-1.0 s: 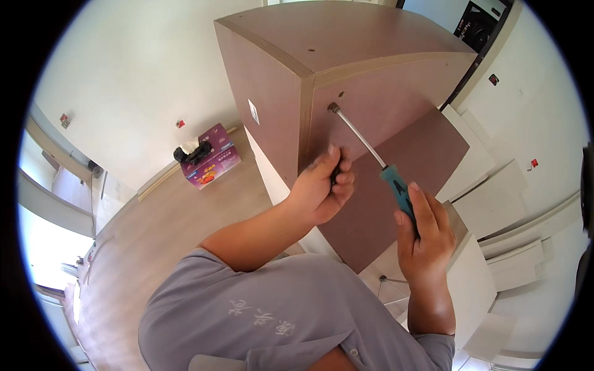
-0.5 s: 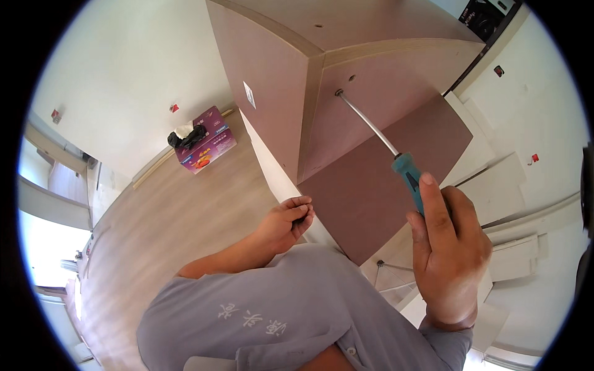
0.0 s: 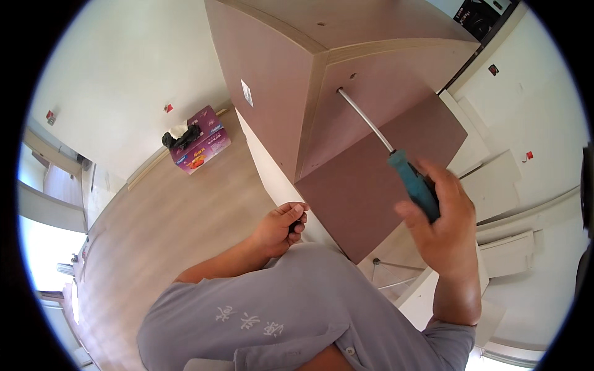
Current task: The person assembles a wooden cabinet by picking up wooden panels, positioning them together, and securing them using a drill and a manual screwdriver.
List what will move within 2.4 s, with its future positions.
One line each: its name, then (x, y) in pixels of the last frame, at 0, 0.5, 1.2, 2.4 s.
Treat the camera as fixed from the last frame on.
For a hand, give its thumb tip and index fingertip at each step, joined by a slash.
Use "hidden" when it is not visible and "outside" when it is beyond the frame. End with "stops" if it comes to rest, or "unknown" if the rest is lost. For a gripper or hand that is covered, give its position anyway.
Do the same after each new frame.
teal-handled screwdriver: (395, 156) (380, 163) (352, 237) (340, 202)
left hand: (298, 204)/(305, 210) (306, 200)/(313, 207) (311, 196)/(316, 202) (298, 198)/(306, 200)
right hand: (402, 202)/(420, 162) (385, 221)/(388, 181) (365, 264)/(362, 240) (351, 225)/(354, 205)

